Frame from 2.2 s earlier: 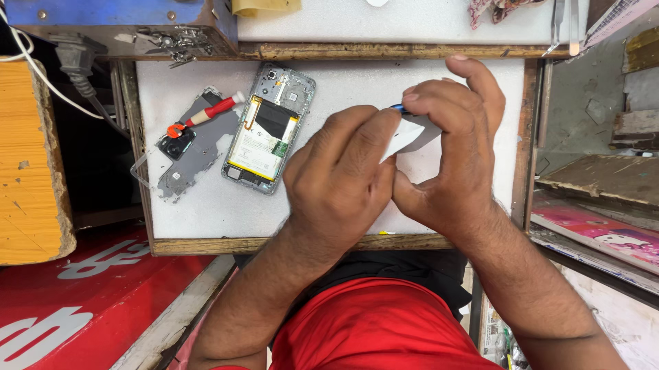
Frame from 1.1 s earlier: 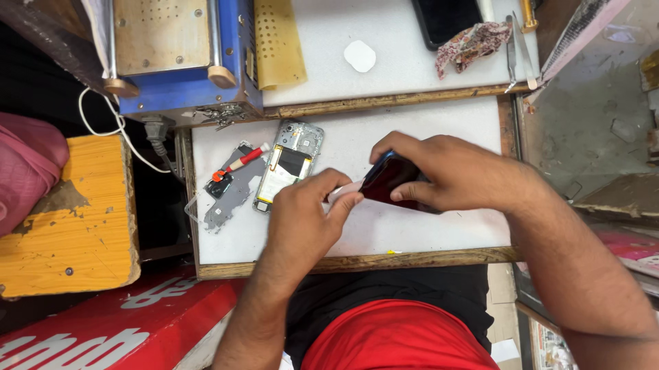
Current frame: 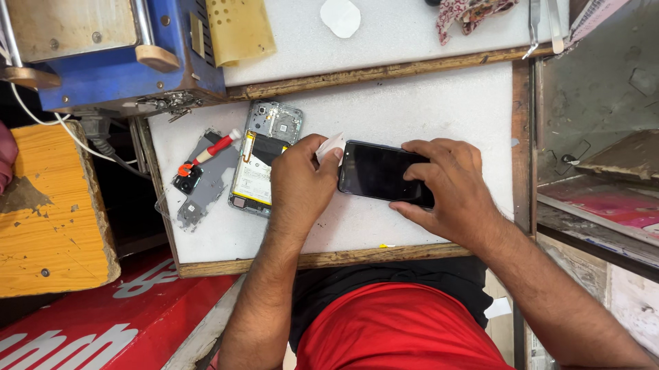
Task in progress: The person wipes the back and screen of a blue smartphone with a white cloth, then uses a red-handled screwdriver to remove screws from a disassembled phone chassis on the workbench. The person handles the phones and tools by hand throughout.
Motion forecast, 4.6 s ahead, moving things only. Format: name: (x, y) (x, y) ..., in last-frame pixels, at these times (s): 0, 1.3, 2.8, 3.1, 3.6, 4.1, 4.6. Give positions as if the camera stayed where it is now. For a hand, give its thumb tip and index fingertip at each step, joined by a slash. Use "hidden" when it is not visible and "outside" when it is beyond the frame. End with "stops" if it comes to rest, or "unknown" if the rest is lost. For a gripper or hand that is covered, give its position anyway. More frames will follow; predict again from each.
blue smartphone: (389, 174) (409, 185) (447, 174) (450, 170) (446, 147) (451, 160) (442, 165)
small thin white wipe or card: (331, 148) (418, 130) (484, 105) (488, 102) (434, 154) (437, 184) (421, 194)
left hand: (337, 152)/(334, 152) (420, 145)/(406, 135) (485, 127)/(475, 98) (492, 123)/(482, 92) (429, 168)/(415, 161) (419, 185)/(428, 172) (407, 186)/(414, 177)
right hand: (395, 210)/(408, 174) (375, 207)/(419, 186) (403, 190)/(469, 151) (401, 174)/(481, 146) (407, 151)/(489, 128) (417, 178)/(463, 167) (454, 175)/(457, 166)

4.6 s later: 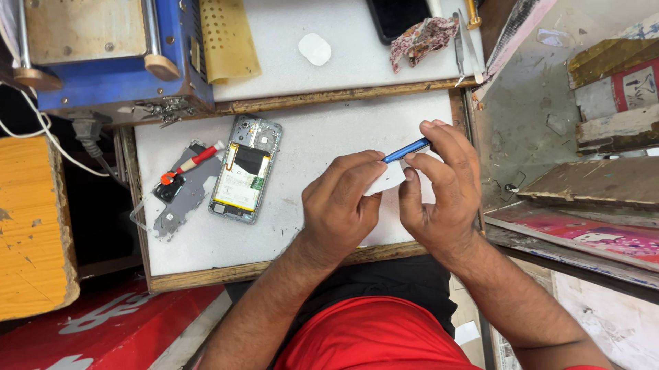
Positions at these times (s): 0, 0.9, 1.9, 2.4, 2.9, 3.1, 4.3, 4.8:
blue smartphone: (402, 156) (453, 129) (444, 125) (447, 138) (445, 138) (447, 141) (422, 142) (408, 134)
small thin white wipe or card: (386, 179) (433, 129) (450, 141) (409, 151) (431, 148) (438, 152) (396, 166) (387, 151)
left hand: (374, 176)/(379, 161) (438, 133)/(431, 123) (442, 137)/(435, 122) (393, 145)/(395, 146) (414, 147)/(414, 141) (420, 144)/(419, 141) (394, 168)/(393, 151) (371, 157)/(378, 130)
right hand: (413, 166)/(413, 153) (467, 138)/(478, 127) (465, 113)/(446, 117) (495, 111)/(473, 122) (482, 114)/(463, 127) (480, 118)/(460, 132) (465, 132)/(441, 125) (430, 131)/(430, 100)

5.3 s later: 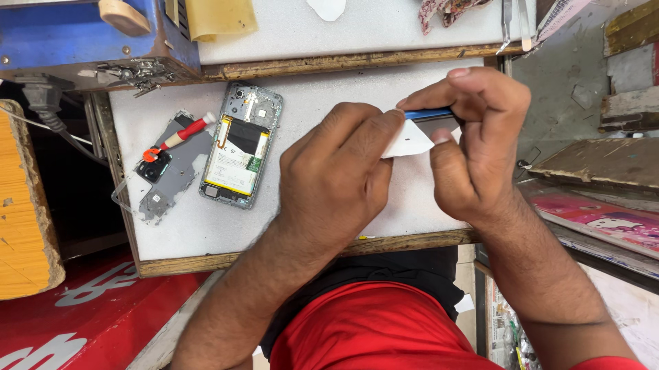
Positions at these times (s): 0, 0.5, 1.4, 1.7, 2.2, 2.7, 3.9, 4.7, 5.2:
blue smartphone: (430, 120) (426, 146) (434, 148) (453, 143) (449, 149) (457, 144) (450, 155) (434, 157) (432, 158)
small thin white wipe or card: (408, 141) (398, 175) (409, 170) (396, 160) (459, 186) (460, 169) (444, 189) (435, 203) (411, 209)
left hand: (376, 149)/(397, 112) (368, 169)/(406, 144) (381, 171)/(410, 151) (403, 163)/(404, 155) (444, 181)/(451, 165) (436, 177)/(445, 153) (428, 196)/(445, 173) (423, 206)/(433, 185) (410, 216)/(410, 194)
right hand: (448, 130)/(465, 74) (388, 157)/(439, 147) (407, 164)/(438, 153) (420, 148)/(482, 143) (433, 158)/(495, 158) (436, 156)/(489, 160) (398, 167)/(463, 172) (458, 185)/(468, 179) (471, 195)/(478, 185)

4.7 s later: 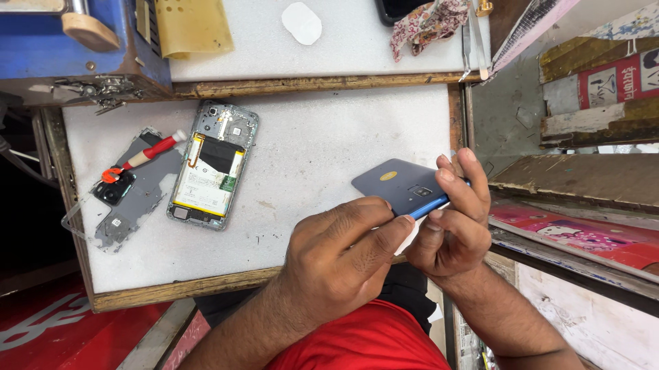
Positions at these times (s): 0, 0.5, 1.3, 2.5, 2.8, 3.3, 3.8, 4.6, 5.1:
blue smartphone: (406, 187) (404, 188) (405, 186) (407, 186) (418, 189) (416, 190) (414, 183) (421, 168) (404, 183)
small thin white wipe or card: (410, 235) (388, 242) (396, 250) (402, 245) (420, 247) (408, 247) (404, 241) (389, 205) (387, 208)
left hand: (398, 237)/(408, 219) (386, 248)/(387, 228) (394, 243)/(392, 233) (389, 241)/(401, 233) (401, 237)/(416, 236) (405, 237)/(408, 233) (391, 240)/(400, 230) (385, 204)/(383, 188) (386, 207)/(376, 203)
right hand: (429, 214)/(438, 208) (441, 224)/(447, 214) (454, 204)/(445, 209) (450, 199)/(444, 205) (450, 203)/(447, 206) (453, 208)/(449, 210) (448, 209)/(442, 210) (443, 186)/(422, 178) (447, 197)/(430, 189)

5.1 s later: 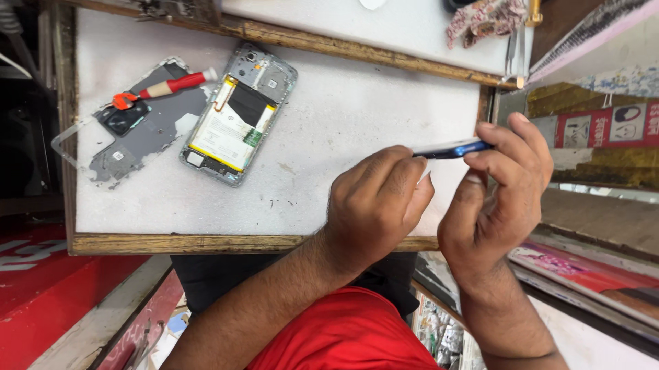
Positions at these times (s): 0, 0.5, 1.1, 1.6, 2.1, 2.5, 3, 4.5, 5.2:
small thin white wipe or card: (426, 170) (434, 180) (444, 193) (436, 172) (437, 177) (438, 171) (435, 171) (428, 170) (447, 194)
left hand: (422, 171)/(418, 161) (436, 190)/(439, 172) (448, 194)/(445, 178) (440, 190)/(438, 177) (445, 198)/(439, 184) (445, 187)/(441, 173) (446, 189)/(439, 179) (435, 190)/(433, 175) (445, 202)/(443, 182)
right hand: (483, 170)/(474, 156) (498, 174)/(485, 170) (496, 182)/(476, 183) (494, 178)/(477, 178) (493, 183)/(475, 183) (497, 179)/(479, 179) (493, 177)/(478, 180) (495, 172)/(480, 180) (496, 167)/(483, 179)

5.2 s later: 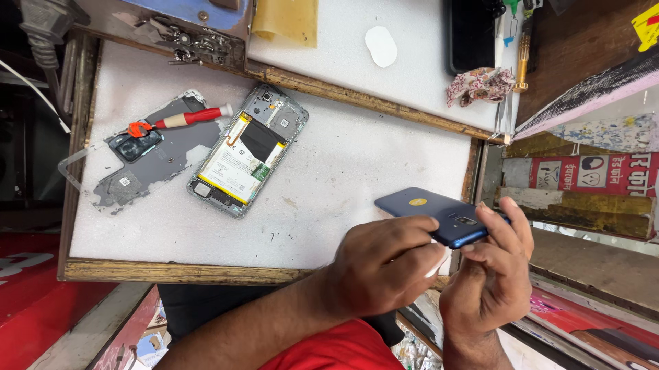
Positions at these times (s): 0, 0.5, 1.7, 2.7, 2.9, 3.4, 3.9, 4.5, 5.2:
small thin white wipe or card: (438, 260) (416, 253) (394, 237) (424, 253) (414, 241) (420, 242) (404, 235) (420, 251) (443, 257)
left hand: (434, 267)/(435, 250) (407, 263)/(408, 238) (401, 240)/(388, 235) (415, 247)/(421, 235) (405, 228)/(410, 220) (413, 234)/(419, 222) (397, 224)/(396, 220) (408, 251)/(414, 237) (430, 251)/(443, 240)
right hand: (481, 237)/(469, 245) (474, 239)/(462, 245) (468, 230)/(459, 242) (466, 230)/(456, 242) (469, 229)/(457, 239) (468, 232)/(456, 237) (472, 227)/(459, 231) (473, 230)/(459, 236) (471, 236)/(457, 242)

